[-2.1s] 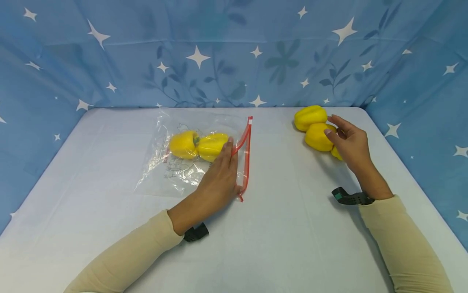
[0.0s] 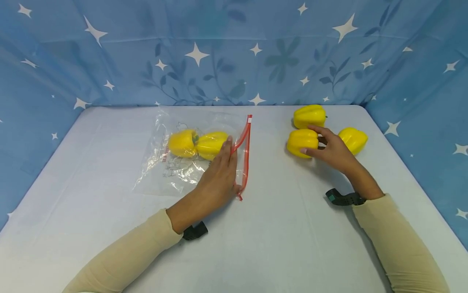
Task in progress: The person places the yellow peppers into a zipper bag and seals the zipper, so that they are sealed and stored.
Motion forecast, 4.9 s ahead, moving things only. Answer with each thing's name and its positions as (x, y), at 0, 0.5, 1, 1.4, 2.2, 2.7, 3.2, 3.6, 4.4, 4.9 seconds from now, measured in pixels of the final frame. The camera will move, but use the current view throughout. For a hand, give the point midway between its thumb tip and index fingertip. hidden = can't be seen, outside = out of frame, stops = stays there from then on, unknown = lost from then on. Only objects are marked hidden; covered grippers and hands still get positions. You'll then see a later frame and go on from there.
yellow bell pepper: (302, 143) (284, 145) (270, 150) (258, 153) (246, 154) (240, 155) (238, 156) (237, 156) (223, 157) (214, 158)
right hand: (309, 138) (291, 139) (276, 145) (264, 148) (249, 149) (241, 150) (242, 148) (256, 146) (247, 152) (242, 154)

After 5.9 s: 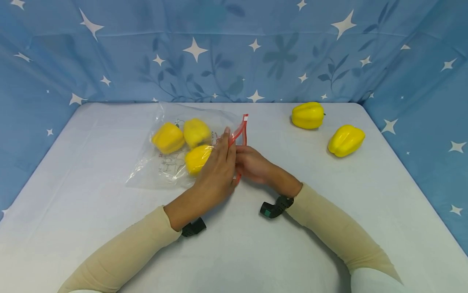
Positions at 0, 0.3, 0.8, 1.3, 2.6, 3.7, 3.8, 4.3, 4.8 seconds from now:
yellow bell pepper: (308, 116) (308, 116) (308, 116) (308, 116) (308, 116) (306, 114) (304, 115) (299, 118) (288, 126)
right hand: (226, 154) (224, 153) (229, 155) (246, 141) (323, 98) (324, 105) (321, 106) (312, 112) (301, 121)

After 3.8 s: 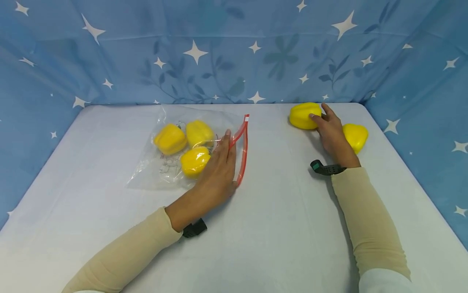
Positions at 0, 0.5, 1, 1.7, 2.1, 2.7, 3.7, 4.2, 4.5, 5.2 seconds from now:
yellow bell pepper: (305, 116) (300, 119) (289, 127) (272, 138) (257, 148) (245, 155) (227, 156) (225, 157) (224, 158) (214, 156)
right hand: (322, 106) (313, 112) (302, 122) (284, 134) (269, 143) (255, 152) (238, 154) (238, 151) (247, 146) (242, 151)

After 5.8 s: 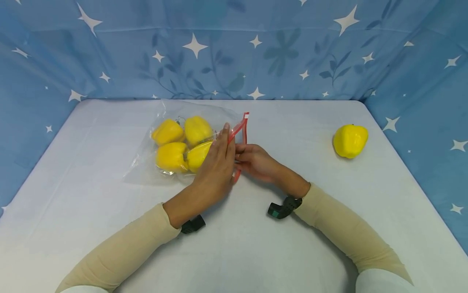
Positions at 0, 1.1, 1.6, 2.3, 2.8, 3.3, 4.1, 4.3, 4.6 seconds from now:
yellow bell pepper: (203, 156) (192, 158) stops
yellow bell pepper: (350, 141) (350, 141) (350, 141) (350, 141) (350, 141) (350, 141) (346, 145) (344, 149) (340, 146)
right hand: (234, 152) (226, 153) (248, 147) (300, 129) (342, 117) (365, 119) (361, 132) (361, 133) (354, 139)

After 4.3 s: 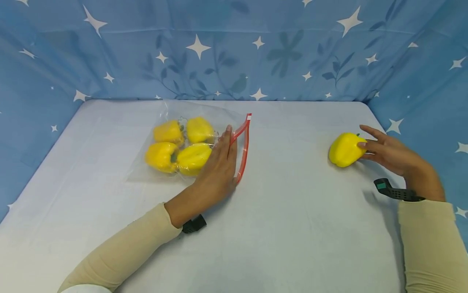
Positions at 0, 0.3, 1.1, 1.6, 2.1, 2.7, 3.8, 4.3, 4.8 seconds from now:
yellow bell pepper: (347, 150) (343, 147) (308, 138) (283, 142) (266, 146) (247, 148) (228, 147) (225, 144) (215, 137)
right hand: (364, 135) (357, 140) (320, 135) (296, 138) (279, 141) (257, 144) (248, 138) (251, 141) (239, 144)

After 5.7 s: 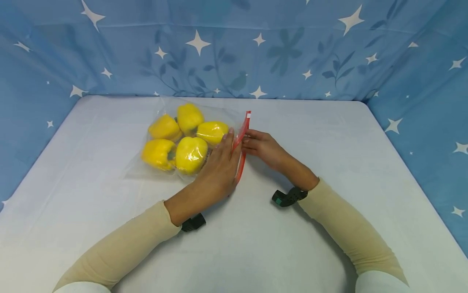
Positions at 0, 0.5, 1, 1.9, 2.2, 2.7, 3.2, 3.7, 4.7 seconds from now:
clear zipper bag with red seal: (192, 143) (192, 144) (192, 145) (195, 146) (200, 147) (202, 148) (203, 149) (207, 153) (208, 153)
yellow bell pepper: (165, 128) (165, 128) (165, 128) (165, 128) (162, 125) (163, 125) (161, 128) (161, 131) (160, 138)
yellow bell pepper: (158, 154) (158, 154) (158, 154) (158, 154) hidden hidden hidden (184, 180) (185, 179)
yellow bell pepper: (191, 155) (191, 155) (191, 155) (191, 155) (193, 160) (196, 159) (197, 162) (203, 168) (203, 168)
yellow bell pepper: (213, 133) (213, 133) (213, 133) (213, 133) (216, 135) (219, 136) (222, 140) (226, 143) (227, 143)
right hand: (246, 135) (261, 123) (252, 121) (252, 121) (252, 121) (250, 122) (250, 123) (253, 120) (255, 109)

